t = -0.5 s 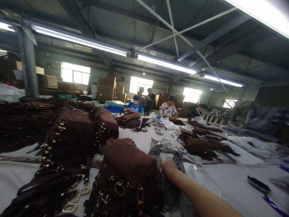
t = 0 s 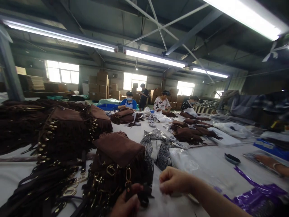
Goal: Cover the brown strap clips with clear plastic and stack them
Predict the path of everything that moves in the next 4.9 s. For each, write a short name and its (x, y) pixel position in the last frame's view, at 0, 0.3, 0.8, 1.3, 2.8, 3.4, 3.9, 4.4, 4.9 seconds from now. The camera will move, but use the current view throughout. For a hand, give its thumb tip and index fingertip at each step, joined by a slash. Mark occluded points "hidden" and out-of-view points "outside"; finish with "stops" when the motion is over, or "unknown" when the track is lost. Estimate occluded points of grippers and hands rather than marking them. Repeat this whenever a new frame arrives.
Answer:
brown strap with gold clip: (129, 193) (133, 204) (133, 204) (135, 208) (137, 191) (144, 192) (144, 194) (142, 198) (145, 202)
clear plastic sleeve: (163, 194) (150, 201) (156, 201) outside outside outside outside outside outside
left hand: (139, 196)/(141, 187) (147, 206)/(145, 209) (146, 205)/(143, 207) (151, 212)/(147, 211) (142, 196)/(144, 201) (153, 201)/(154, 201) (152, 204)/(153, 205) (151, 211)/(152, 213) outside
right hand: (160, 188)/(162, 192) (150, 187)/(153, 196) (155, 188)/(156, 199) (147, 203)/(146, 209) (153, 212)/outside outside outside outside outside

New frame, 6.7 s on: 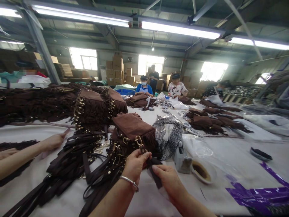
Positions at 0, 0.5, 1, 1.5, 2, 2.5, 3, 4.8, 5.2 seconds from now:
brown strap with gold clip: (149, 165) (151, 166) (152, 165) (150, 165) (150, 167) (141, 168) (138, 168) (153, 163) (154, 164)
clear plastic sleeve: (156, 175) (154, 171) (153, 166) (151, 165) (150, 167) (141, 168) (138, 167) (152, 160) (153, 160)
left hand: (151, 152)/(148, 152) (149, 151)/(147, 151) (147, 152)/(148, 156) (145, 158)/(145, 161) (141, 153)/(143, 158) (136, 147)/(137, 151) (134, 150)/(130, 149) (144, 150)/(143, 148) (140, 142)/(142, 143)
right hand: (152, 165)/(148, 170) (155, 179)/(151, 182) (154, 162)/(151, 171) (151, 164)/(149, 172) (146, 149)/(143, 146) (138, 141)/(135, 144) (137, 143)/(137, 145) (154, 178)/(151, 181) (155, 177)/(157, 180)

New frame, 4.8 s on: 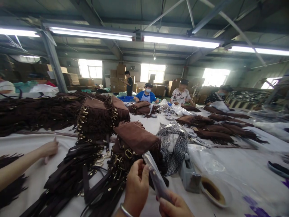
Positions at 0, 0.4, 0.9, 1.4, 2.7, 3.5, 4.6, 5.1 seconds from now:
brown strap with gold clip: (158, 181) (159, 182) (158, 183) (159, 187) (156, 190) (152, 189) (151, 191) (148, 189)
clear plastic sleeve: (156, 177) (157, 178) (156, 178) (157, 183) (155, 188) (150, 185) (149, 188) (146, 180)
left hand: (147, 166)/(147, 162) (144, 156)/(145, 157) (139, 151)/(140, 153) (149, 168)/(149, 177) (148, 156)/(149, 165) (141, 160)/(138, 173) (140, 159)/(146, 160) (150, 177)/(151, 187)
right hand: (160, 201)/(156, 203) (161, 200)/(163, 204) (164, 205)/(160, 201) (164, 200)/(166, 210) (154, 194)/(155, 202) (152, 213)/outside unknown

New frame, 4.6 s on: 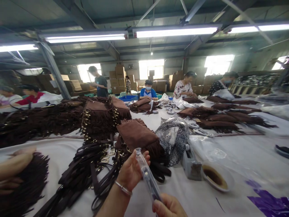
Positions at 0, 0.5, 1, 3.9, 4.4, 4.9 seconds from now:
brown strap with gold clip: (149, 180) (146, 177) (137, 183) hidden hidden (136, 177)
clear plastic sleeve: (148, 177) (144, 170) (136, 170) hidden hidden (136, 169)
piece of clear tape: hidden hidden hidden hidden (198, 164) (166, 172)
left hand: (138, 152)/(144, 153) (148, 167)/(150, 176) (137, 164)/(140, 176) unknown

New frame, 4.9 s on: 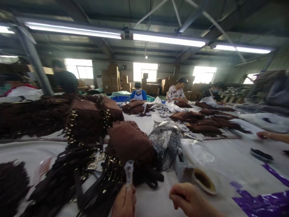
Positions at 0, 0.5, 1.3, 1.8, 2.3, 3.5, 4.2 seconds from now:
brown strap with gold clip: (129, 187) (122, 196) (121, 197) (126, 208) (128, 213) outside outside
clear plastic sleeve: (129, 178) (123, 184) (122, 187) (126, 199) (128, 206) (135, 215) outside
piece of clear tape: (160, 179) (118, 192) (123, 193) (129, 195) (131, 198) (131, 204) (130, 208)
left hand: (133, 184)/(134, 195) (123, 195)/(128, 199) (120, 195)/(124, 200) (128, 195)/(130, 205) (129, 198)/(133, 212) (131, 205)/(132, 216) (130, 207)/(136, 209)
right hand: (173, 197)/(174, 207) (123, 191)/(123, 200) (130, 193)/(127, 202) (134, 194)/(130, 201) (132, 198)/(129, 198) (131, 205)/(135, 208) (130, 208)/(131, 208)

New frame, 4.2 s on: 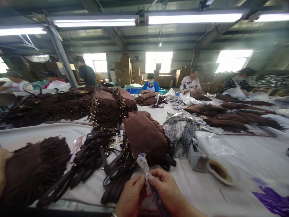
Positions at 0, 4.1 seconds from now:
brown strap with gold clip: (153, 189) (191, 175)
clear plastic sleeve: (151, 185) (188, 173)
right hand: (148, 175)/(148, 177) (167, 178)/(166, 187)

